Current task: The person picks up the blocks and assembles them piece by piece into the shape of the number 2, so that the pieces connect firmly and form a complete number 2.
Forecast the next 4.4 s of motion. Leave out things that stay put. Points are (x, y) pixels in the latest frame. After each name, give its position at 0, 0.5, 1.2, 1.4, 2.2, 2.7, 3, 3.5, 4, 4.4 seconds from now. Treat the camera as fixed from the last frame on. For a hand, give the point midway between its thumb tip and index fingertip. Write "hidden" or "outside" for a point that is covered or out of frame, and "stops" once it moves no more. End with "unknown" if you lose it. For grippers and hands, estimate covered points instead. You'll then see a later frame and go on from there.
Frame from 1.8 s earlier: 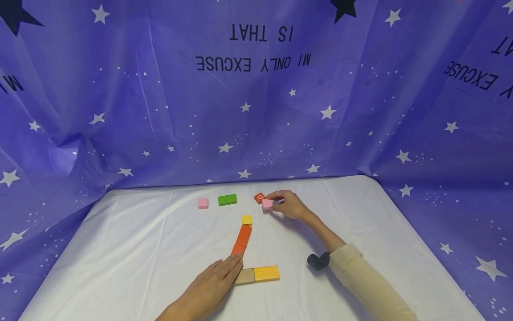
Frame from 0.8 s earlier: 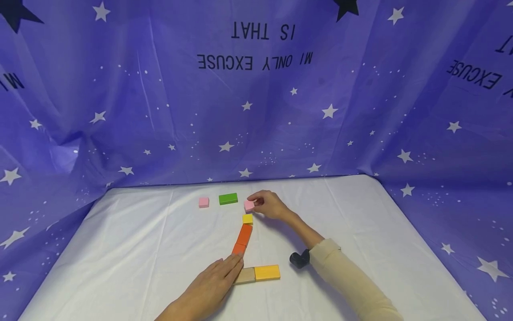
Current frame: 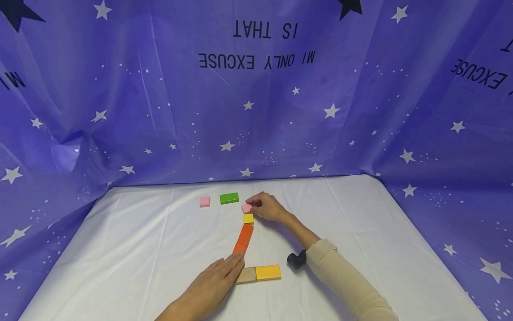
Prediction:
small orange block: (262, 196) (262, 196) hidden hidden (262, 197) (262, 197) (261, 197) (258, 196) (251, 195) (248, 196)
right hand: (247, 208) (246, 208) (246, 207) (248, 203) (261, 194) (261, 198) (260, 198) (257, 197) (251, 196) (248, 196)

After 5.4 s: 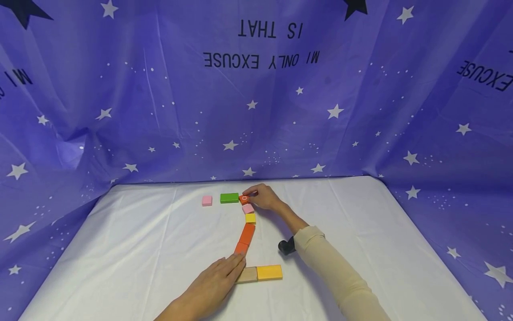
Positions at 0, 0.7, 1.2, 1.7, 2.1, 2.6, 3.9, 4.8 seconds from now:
right hand: (244, 198) (243, 199) (242, 200) (241, 200) (244, 191) (240, 203) (239, 212) unknown

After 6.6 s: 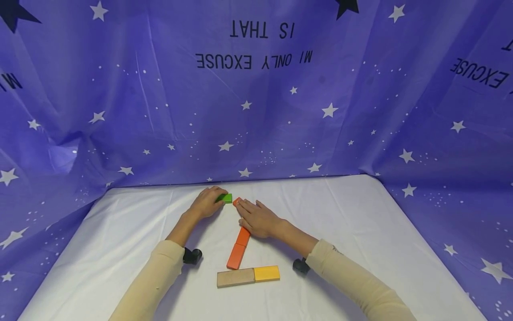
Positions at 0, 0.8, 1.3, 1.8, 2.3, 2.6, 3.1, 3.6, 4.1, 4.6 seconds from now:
left hand: (224, 198) (225, 199) (225, 199) (216, 197) (203, 201) (203, 203) (206, 202) (209, 201) (210, 199) (202, 196)

